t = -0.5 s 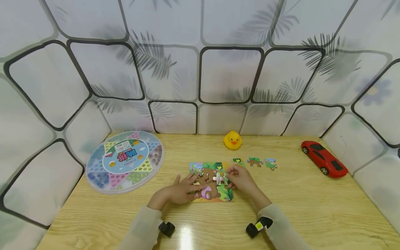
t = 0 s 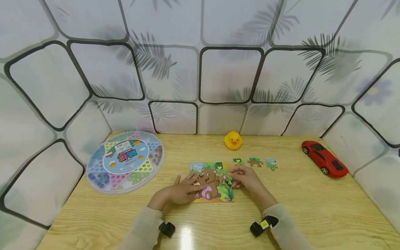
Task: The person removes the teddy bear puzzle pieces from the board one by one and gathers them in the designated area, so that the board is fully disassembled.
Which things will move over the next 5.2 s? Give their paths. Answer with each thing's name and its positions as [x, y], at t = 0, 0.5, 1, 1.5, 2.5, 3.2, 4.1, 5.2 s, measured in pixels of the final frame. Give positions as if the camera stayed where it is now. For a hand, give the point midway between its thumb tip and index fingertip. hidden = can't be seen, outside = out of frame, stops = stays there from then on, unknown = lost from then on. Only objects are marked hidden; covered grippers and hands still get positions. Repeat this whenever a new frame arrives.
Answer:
bear paw and leaves puzzle piece: [226, 178] [255, 169] [281, 167] [286, 165] stops
right hand: [230, 173] [260, 165] [285, 161] [292, 160] [292, 161] [283, 157] [240, 158] [214, 178]

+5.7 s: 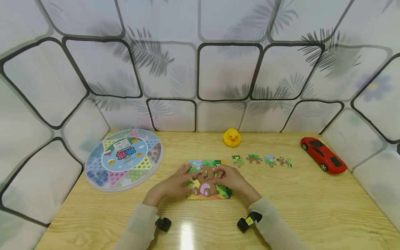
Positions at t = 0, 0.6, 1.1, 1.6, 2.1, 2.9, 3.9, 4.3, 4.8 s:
brown bear face puzzle piece: [209, 176] [209, 176] [209, 176] [209, 176] [209, 176] [220, 173] [245, 177] stops
right hand: [212, 177] [212, 178] [213, 177] [214, 173] [215, 172] [227, 168] [249, 172] stops

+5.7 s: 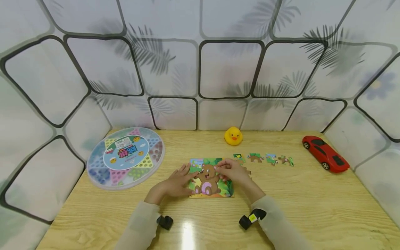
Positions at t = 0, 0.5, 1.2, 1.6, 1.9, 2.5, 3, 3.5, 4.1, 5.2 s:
brown and pale yellow puzzle piece: [198, 176] [198, 176] [198, 176] [198, 176] [199, 175] [199, 174] [199, 174] [208, 171] [235, 166] [260, 170]
right hand: [216, 168] [203, 174] [203, 174] [203, 174] [204, 172] [204, 172] [205, 171] [212, 166] [241, 161] [265, 166]

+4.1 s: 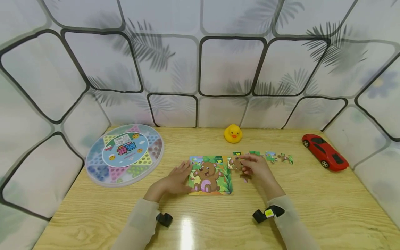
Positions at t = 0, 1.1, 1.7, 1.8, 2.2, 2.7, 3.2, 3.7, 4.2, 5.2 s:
brown and pale yellow puzzle piece: [235, 164] [259, 169] stops
right hand: [240, 159] [265, 164] [266, 165] [266, 164] [263, 161] [251, 161] [237, 170] [226, 179] [223, 184] [223, 185]

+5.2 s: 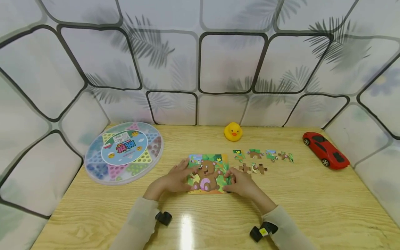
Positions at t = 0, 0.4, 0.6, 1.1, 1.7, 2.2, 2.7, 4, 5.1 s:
green leafy corner puzzle piece: [223, 183] [223, 183] [222, 182] [223, 183] [223, 182] [231, 178] [256, 171] [276, 171] [275, 172]
left hand: [197, 176] [198, 185] [198, 185] [198, 188] stops
right hand: [223, 183] [223, 183] [224, 182] [225, 179] [226, 178] [235, 173] [259, 166] [280, 167] [267, 161]

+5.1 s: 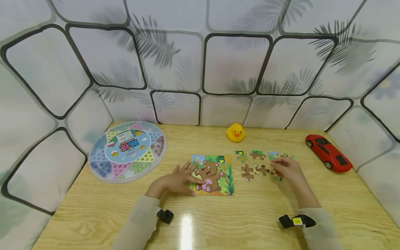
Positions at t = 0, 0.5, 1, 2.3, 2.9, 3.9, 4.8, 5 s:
pink bear belly puzzle piece: [211, 184] [211, 184] [211, 184] [211, 184] [210, 184] [210, 183] [214, 181] [221, 178]
right hand: [270, 162] [251, 164] [230, 173] [216, 183] [217, 181] [216, 179] [221, 175] [227, 173]

